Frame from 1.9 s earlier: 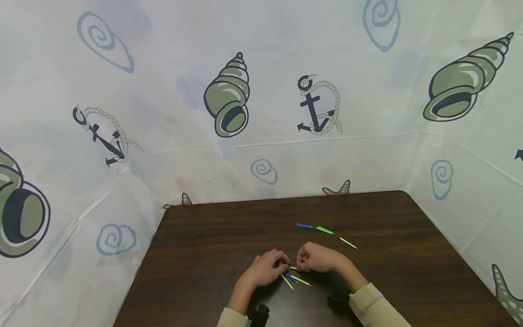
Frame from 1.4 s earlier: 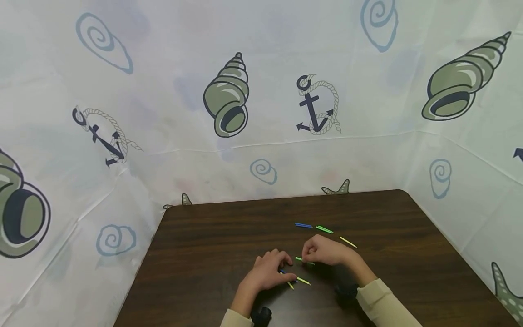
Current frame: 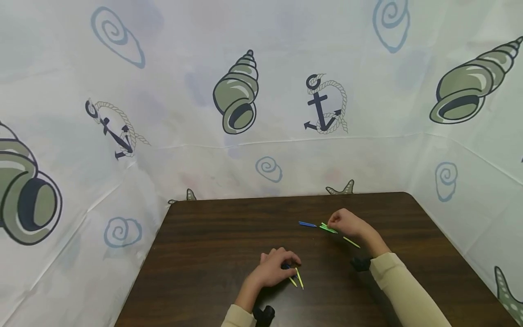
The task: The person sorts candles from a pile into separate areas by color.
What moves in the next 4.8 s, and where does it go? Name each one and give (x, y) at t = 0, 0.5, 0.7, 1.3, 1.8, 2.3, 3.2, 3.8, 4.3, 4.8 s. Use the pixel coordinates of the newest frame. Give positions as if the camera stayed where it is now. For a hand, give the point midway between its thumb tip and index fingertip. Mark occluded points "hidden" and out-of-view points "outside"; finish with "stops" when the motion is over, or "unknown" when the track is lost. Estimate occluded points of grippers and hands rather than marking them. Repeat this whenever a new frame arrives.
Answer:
yellow candle: (299, 278) (303, 272) (303, 272) (301, 273) (301, 274) (301, 273) (304, 266) stops
left hand: (292, 267) (292, 271) (291, 270) (290, 269) (290, 268) (289, 267) (279, 266) stops
right hand: (322, 226) (324, 226) (325, 226) (325, 227) (323, 226) (301, 249) (297, 267) (299, 268) (300, 269) (304, 270)

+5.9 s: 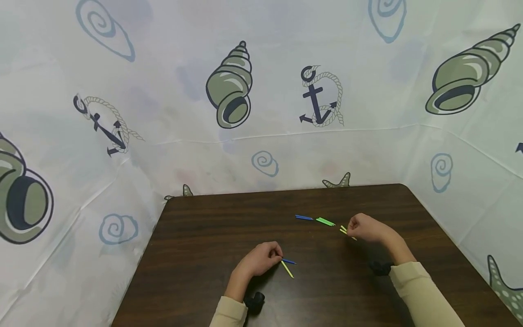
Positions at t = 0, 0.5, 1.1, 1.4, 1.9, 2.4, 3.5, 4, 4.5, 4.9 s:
blue candle: (288, 261) (287, 261) (287, 261) (287, 261) (288, 261) (287, 260) (287, 257) (289, 257) (302, 241) (306, 224)
right hand: (342, 235) (346, 233) (345, 234) (343, 230) (323, 234) (299, 248) (283, 257) (286, 258) (299, 242) (304, 227)

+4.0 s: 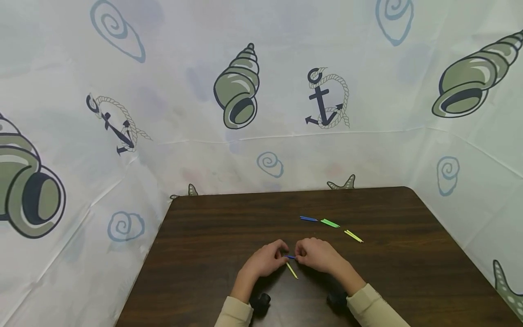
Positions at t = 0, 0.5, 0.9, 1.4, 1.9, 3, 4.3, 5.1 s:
blue candle: (293, 257) (307, 242) (311, 225) (311, 216) stops
yellow candle: (292, 270) (291, 270) (294, 267) (295, 264) (295, 262) (295, 261) (307, 250) (351, 232)
right hand: (290, 258) (304, 243) (309, 228) (307, 217) (305, 216) (300, 216) (302, 252) (346, 234)

